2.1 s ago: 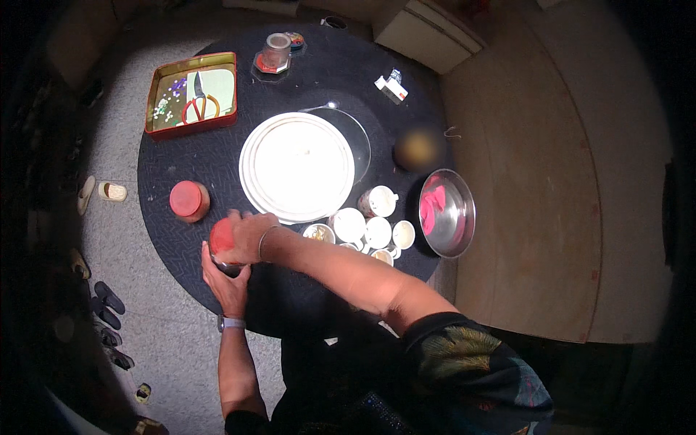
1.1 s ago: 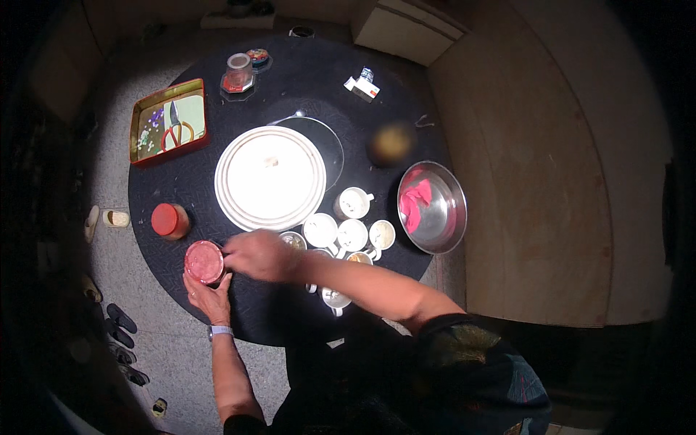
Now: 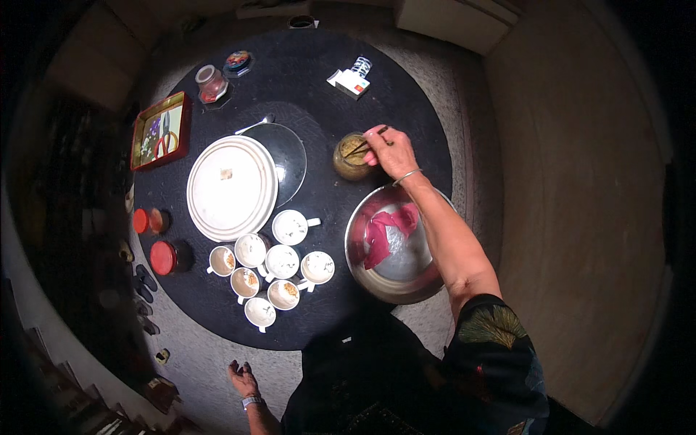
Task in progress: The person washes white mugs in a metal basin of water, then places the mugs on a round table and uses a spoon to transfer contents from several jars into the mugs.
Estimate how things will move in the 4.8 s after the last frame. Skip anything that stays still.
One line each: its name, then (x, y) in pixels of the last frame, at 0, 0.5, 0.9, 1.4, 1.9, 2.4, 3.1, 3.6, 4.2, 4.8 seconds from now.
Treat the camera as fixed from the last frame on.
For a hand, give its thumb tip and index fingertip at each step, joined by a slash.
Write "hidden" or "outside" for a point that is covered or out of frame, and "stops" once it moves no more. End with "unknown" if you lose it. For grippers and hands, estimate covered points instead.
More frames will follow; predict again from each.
pair of dark chopsticks: (367, 144) (375, 140) (377, 142) (378, 144) (375, 143) (397, 138) (360, 172) (321, 203) stops
left hand: (245, 364)/(234, 360) (256, 371)/(248, 366) (260, 372)/(254, 368) (266, 374)/(262, 371) (271, 374)/(270, 372) (274, 371)/(273, 370) (278, 371)/(277, 369) (283, 374)/(282, 372) stops
right hand: (368, 132)/(364, 137) (377, 131)/(372, 139) (378, 128)/(374, 136) (384, 130)/(380, 136) (379, 133)/(376, 140) (411, 127)/(403, 131) (379, 155)/(372, 160) (335, 188)/(330, 192) (333, 182)/(329, 187) (332, 182)/(328, 187)

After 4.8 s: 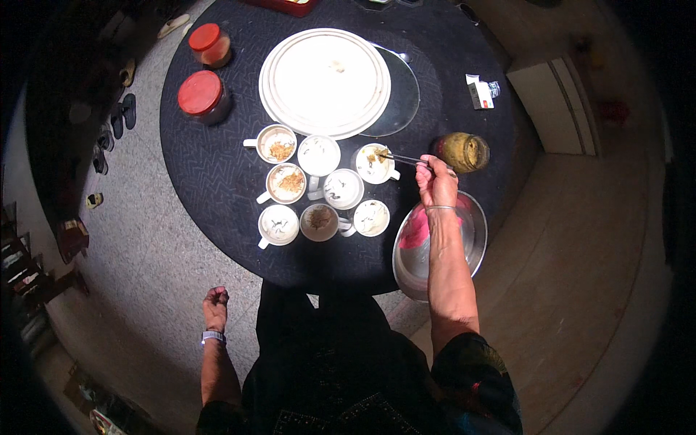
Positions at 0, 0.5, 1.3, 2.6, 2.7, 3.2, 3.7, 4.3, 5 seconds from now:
pair of dark chopsticks: (418, 163) (362, 152) (365, 146) (384, 182) (384, 180) (383, 179) (383, 179) (380, 181) (404, 205)
right hand: (433, 157)/(425, 157) (373, 141)/(365, 143) (379, 137)/(371, 140) (396, 172)/(387, 175) (397, 170)/(388, 173) (396, 169)/(387, 172) (391, 170)/(384, 172) (389, 170)/(381, 173) (412, 194)/(405, 199)

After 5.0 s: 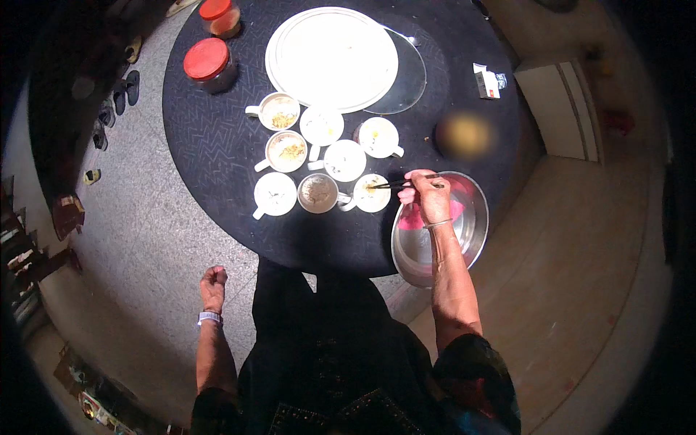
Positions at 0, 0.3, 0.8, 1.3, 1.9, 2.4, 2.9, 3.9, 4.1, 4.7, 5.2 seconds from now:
pair of dark chopsticks: (406, 183) (406, 187) (401, 188) (404, 186) (305, 181) (297, 183) (294, 181) (287, 178) (287, 180) (281, 183) (327, 169)
left hand: (222, 271)/(223, 270) (223, 273)/(223, 271) (224, 272)/(224, 273) (224, 274)/(225, 274) (224, 280)/(224, 279) (227, 278)/(227, 276) stops
right hand: (414, 173)/(407, 177) (416, 175)/(409, 179) (412, 176)/(404, 180) (422, 174)/(413, 175) (330, 164)/(322, 168) (329, 163)/(322, 168) (334, 160)/(326, 164) (329, 155)/(323, 161) (326, 158)/(320, 164) (320, 164)/(315, 166) (379, 148)/(371, 150)

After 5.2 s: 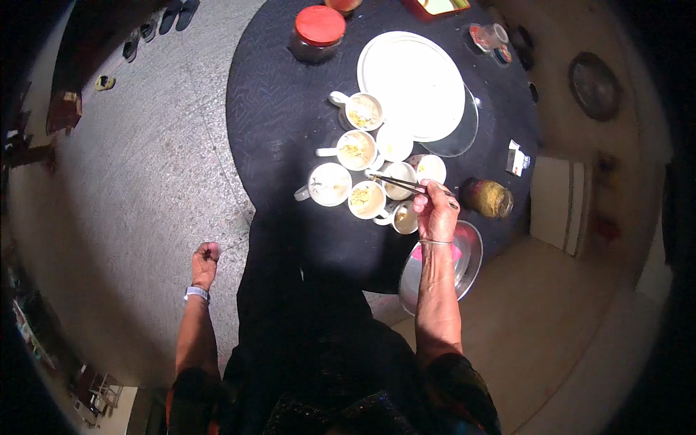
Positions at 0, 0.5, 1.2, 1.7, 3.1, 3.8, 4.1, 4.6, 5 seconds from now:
pair of dark chopsticks: (412, 187) (435, 193) (523, 225) (507, 215) stops
small glass jar of tan seeds: (343, 4) (343, 4) (343, 4) (343, 4) outside (343, 194) (364, 278) (395, 260) (390, 259)
small red jar lid: outside outside outside outside outside (351, 161) (374, 275) (402, 248) (395, 248)
left hand: (216, 250)/(216, 247) (214, 247)/(214, 245) (213, 238)/(213, 235) (213, 234)/(213, 230) outside (341, 205)/(391, 159) (358, 306)/(423, 283) (402, 269)/(431, 240) (385, 279)/(431, 234)
right hand: (433, 183)/(425, 181) (446, 191)/(438, 189) (533, 239)/(527, 230) (511, 213)/(506, 214) (419, 290)/(419, 285) (311, 238)/(381, 175) (348, 294)/(371, 243) (362, 270)/(413, 243) (358, 278)/(399, 239)

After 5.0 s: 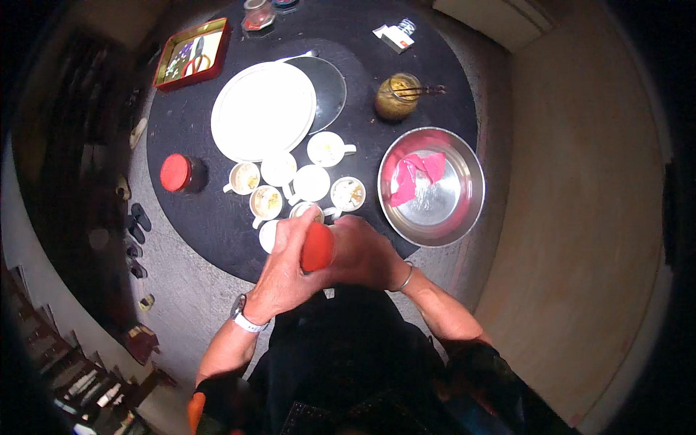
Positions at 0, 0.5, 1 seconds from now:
small glass jar of tan seeds: (339, 248) (350, 225) (377, 163)
small red jar lid: (315, 247) (268, 235) (241, 293)
left hand: (332, 272)/(322, 215) (285, 239)/(269, 223) (250, 292)/(238, 288)
right hand: (335, 280)/(324, 233) (345, 254)/(356, 203) (367, 188)/(384, 142)

